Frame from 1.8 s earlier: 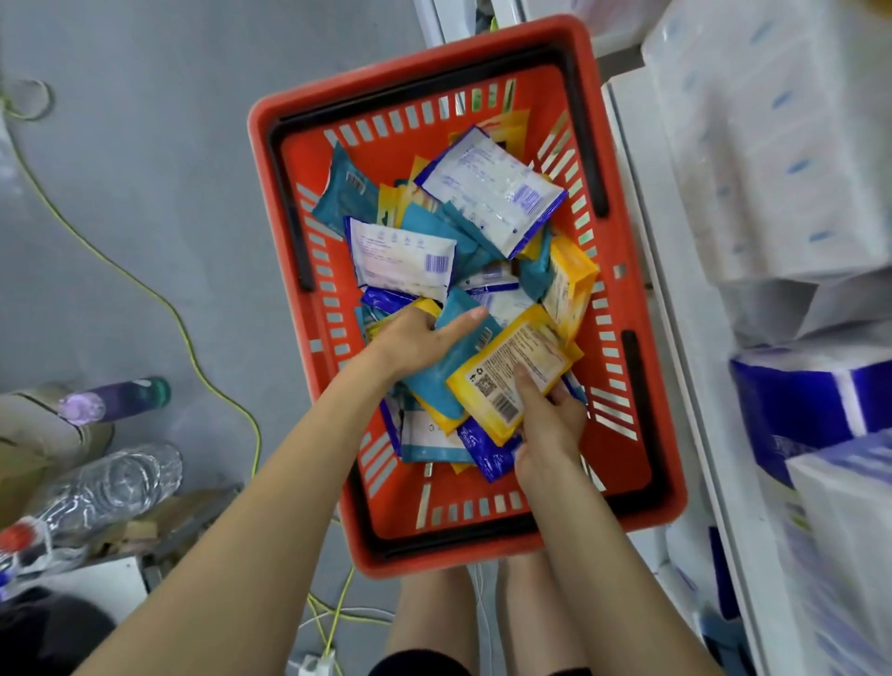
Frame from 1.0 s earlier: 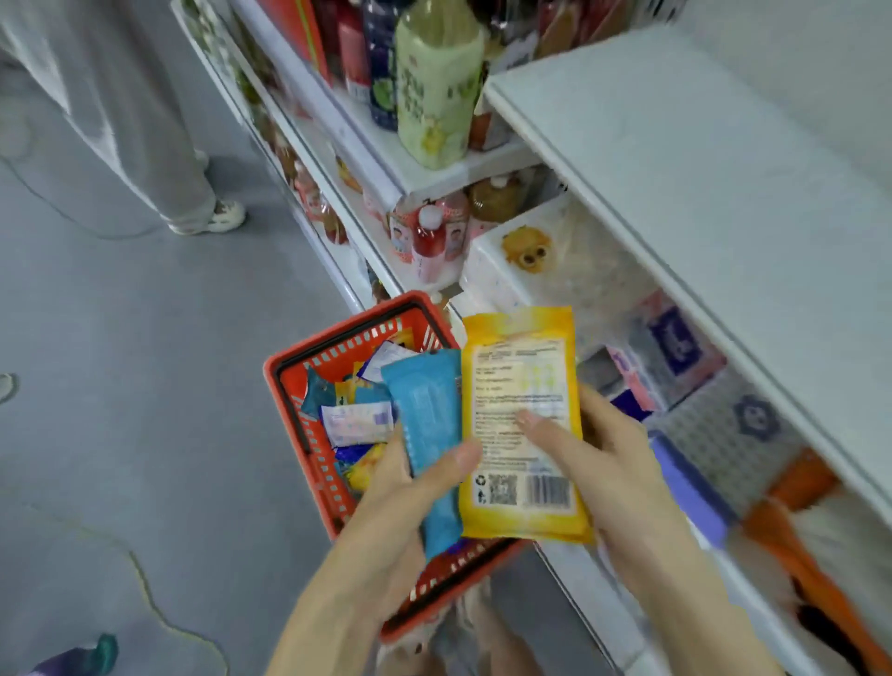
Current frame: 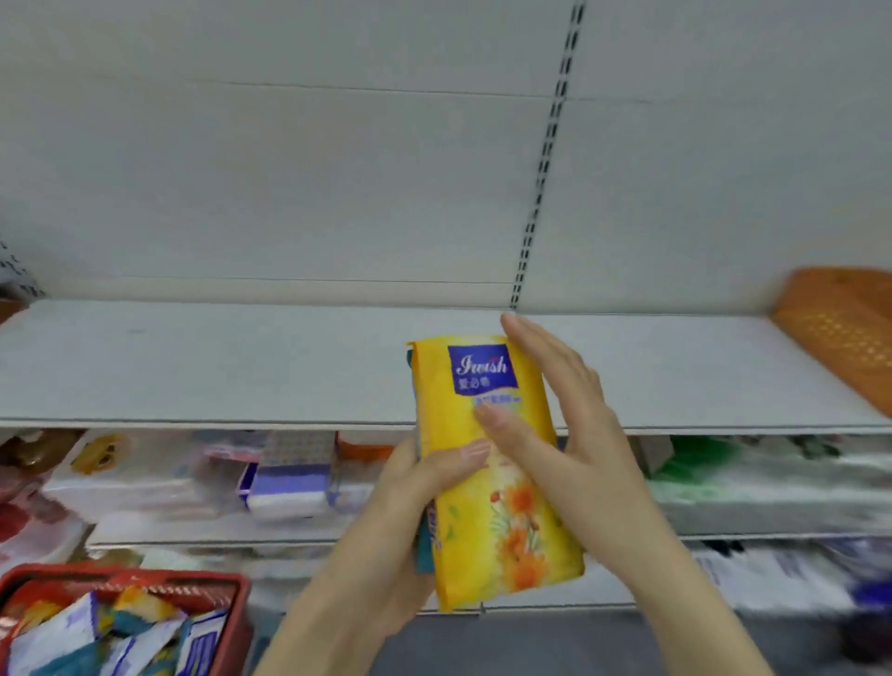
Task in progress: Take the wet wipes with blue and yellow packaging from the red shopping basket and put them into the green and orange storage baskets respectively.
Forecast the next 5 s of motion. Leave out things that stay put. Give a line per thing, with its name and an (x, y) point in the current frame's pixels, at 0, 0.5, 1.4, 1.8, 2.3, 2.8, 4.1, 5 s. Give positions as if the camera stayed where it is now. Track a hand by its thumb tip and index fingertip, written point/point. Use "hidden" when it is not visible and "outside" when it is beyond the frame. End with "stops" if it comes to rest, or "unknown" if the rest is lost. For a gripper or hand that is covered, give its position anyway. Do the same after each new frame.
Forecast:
yellow wet wipe pack: (491, 467) outside outside outside outside outside outside outside
blue and white wet wipe pack: (422, 481) outside outside outside outside outside outside outside
left hand: (494, 458)/(472, 466) outside outside outside/(887, 330) outside/(875, 343) outside/(878, 338) outside outside
right hand: (471, 409)/(499, 312) outside outside outside outside outside outside outside

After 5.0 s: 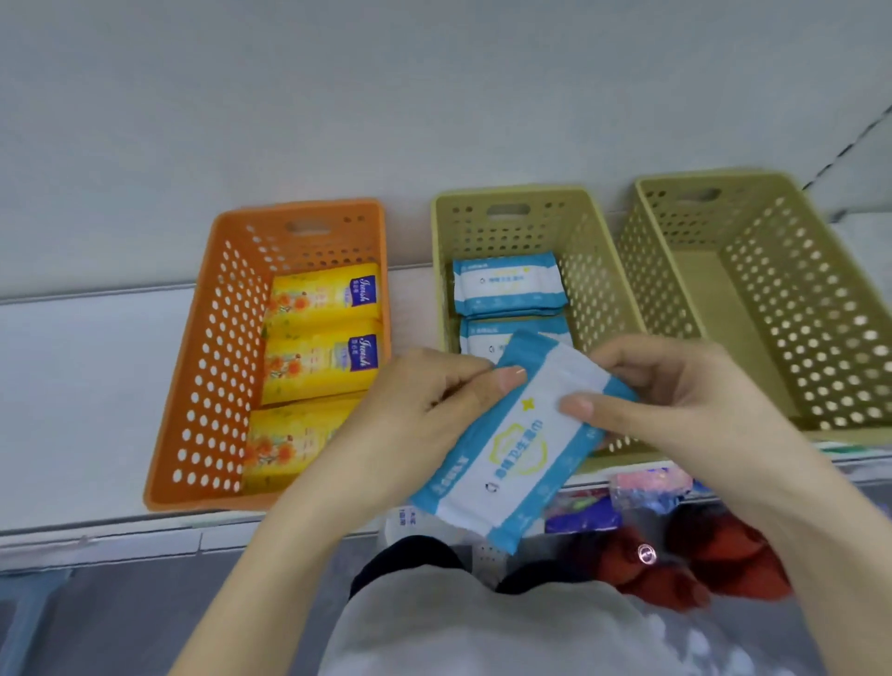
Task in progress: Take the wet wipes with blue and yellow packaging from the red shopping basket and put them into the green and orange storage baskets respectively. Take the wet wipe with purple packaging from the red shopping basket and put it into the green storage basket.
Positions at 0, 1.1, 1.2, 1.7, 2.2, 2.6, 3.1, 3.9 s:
blue and white wet wipe pack: (521, 439) (522, 350) (519, 352) (507, 355) (507, 350) (514, 348) hidden hidden
left hand: (522, 373)/(475, 424) (433, 357)/(387, 291) (433, 357)/(387, 291) (432, 353)/(388, 290) (435, 351)/(401, 286) (411, 343)/(367, 282) outside outside
right hand: (572, 415)/(562, 404) (574, 354)/(559, 330) (566, 352)/(555, 332) (510, 371)/(514, 325) (500, 366)/(507, 307) (514, 308)/(520, 274) outside outside

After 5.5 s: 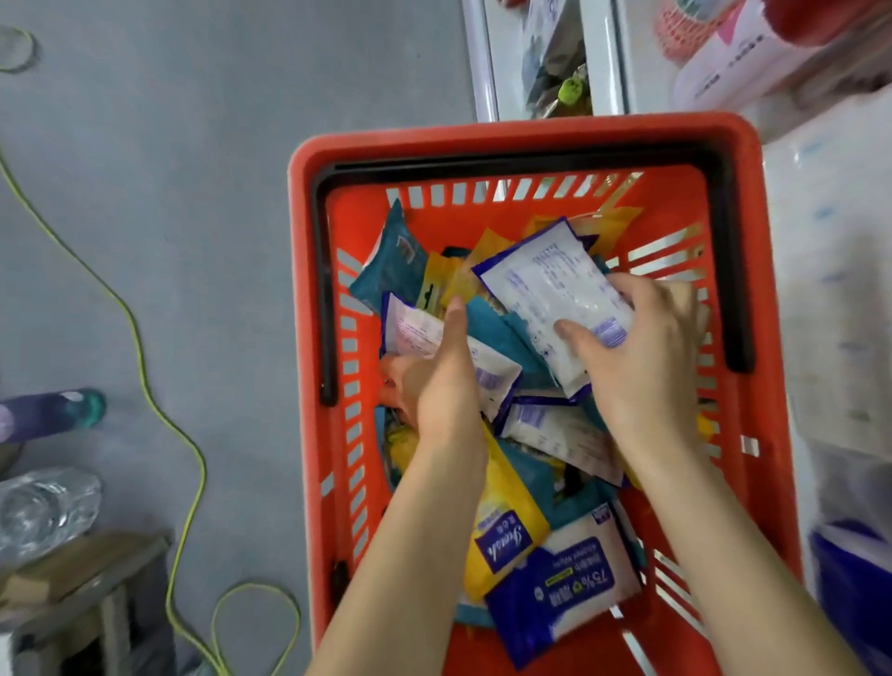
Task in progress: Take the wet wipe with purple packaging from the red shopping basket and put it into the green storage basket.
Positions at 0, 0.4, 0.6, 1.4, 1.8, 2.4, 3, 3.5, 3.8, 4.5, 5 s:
purple and white alcohol wipe pack: (560, 304) (604, 339) (709, 396) hidden hidden hidden hidden hidden hidden hidden hidden
purple and white alcohol wipe pack: (446, 355) (449, 400) (532, 567) hidden hidden hidden hidden hidden hidden hidden hidden
left hand: (450, 292)/(400, 351) (435, 355)/(424, 352) unknown
right hand: (562, 319)/(609, 273) (595, 345)/(612, 313) (749, 411)/(714, 353) unknown

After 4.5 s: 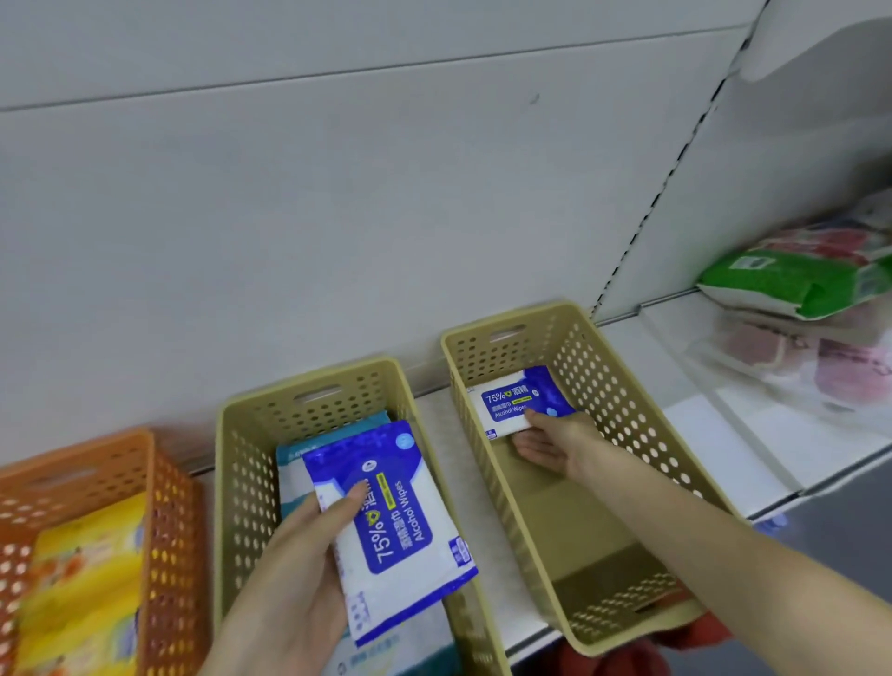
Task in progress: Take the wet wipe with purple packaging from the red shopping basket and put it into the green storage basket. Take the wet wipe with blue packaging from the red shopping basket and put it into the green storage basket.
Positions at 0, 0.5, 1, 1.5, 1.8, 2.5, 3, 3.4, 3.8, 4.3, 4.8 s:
purple and white alcohol wipe pack: (390, 527) (407, 495) (510, 490) (562, 466) (555, 469) (554, 466) (554, 496) (554, 496) hidden hidden hidden
left hand: (373, 490)/(386, 478) (394, 461)/(411, 451) (497, 446)/(501, 446) (528, 506)/(494, 408) (506, 501)/(495, 427) (504, 492)/(492, 420) (475, 492)/(463, 408) outside unknown
right hand: (518, 416)/(518, 424) (536, 404)/(533, 427) (542, 493)/(518, 474) (566, 477)/(567, 479) (552, 476)/(558, 477) (552, 477)/(554, 502) (525, 422)/(520, 438) outside unknown

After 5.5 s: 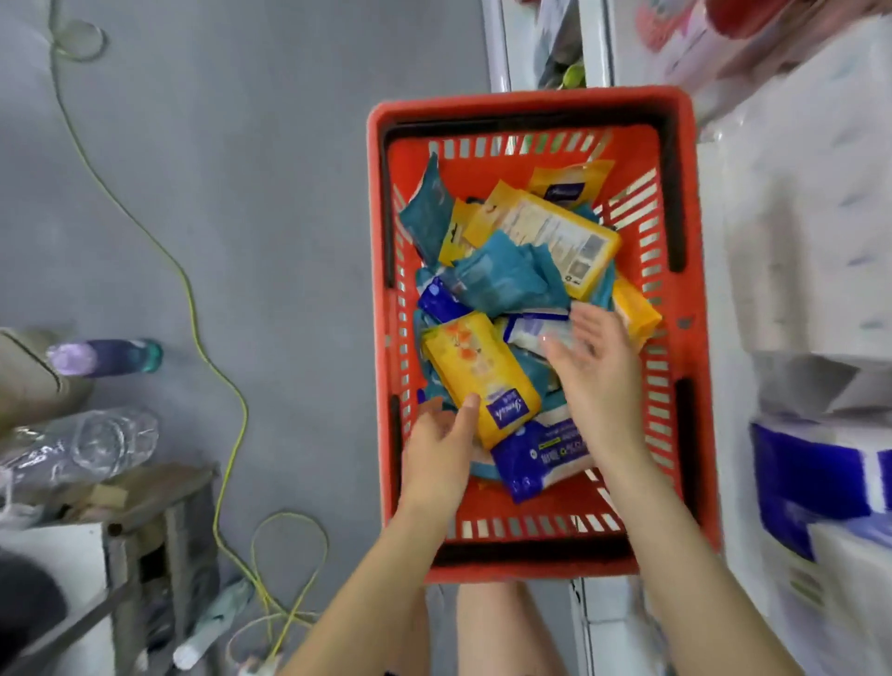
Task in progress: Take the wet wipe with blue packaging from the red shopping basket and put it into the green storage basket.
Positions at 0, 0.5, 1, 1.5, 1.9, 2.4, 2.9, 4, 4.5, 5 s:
blue and white wet wipe pack: (544, 276) (524, 262) (556, 287) hidden hidden hidden hidden hidden hidden hidden
blue and white wet wipe pack: (495, 275) (487, 272) (496, 280) (762, 350) hidden hidden hidden hidden hidden hidden
left hand: (468, 391)/(450, 394) (470, 353)/(474, 349) (497, 204)/(552, 221) unknown
right hand: (543, 334)/(566, 300) (487, 266)/(505, 247) (513, 350)/(529, 273) unknown

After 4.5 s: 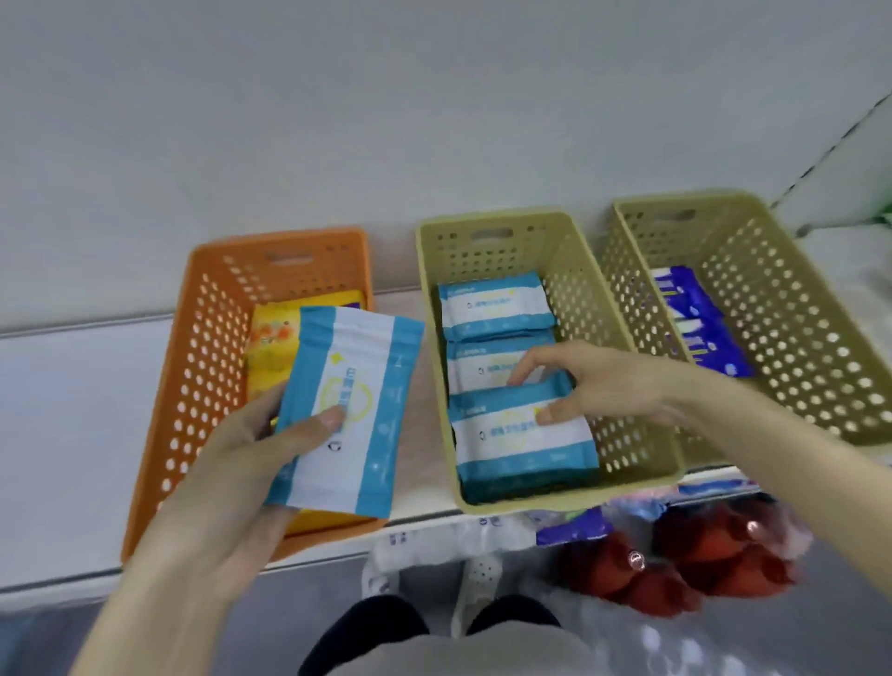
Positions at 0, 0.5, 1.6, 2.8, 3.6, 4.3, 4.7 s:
blue and white wet wipe pack: (521, 435) (525, 450) (518, 455) stops
blue and white wet wipe pack: (310, 422) (370, 417) (467, 379) (450, 370) (501, 306) (493, 302) (490, 301)
right hand: (534, 421)/(508, 390) (530, 438)/(518, 396) (530, 341)/(476, 351) (510, 387)/(481, 355) (524, 324)/(520, 318) (506, 308)/(513, 311) (521, 315)/(520, 316)

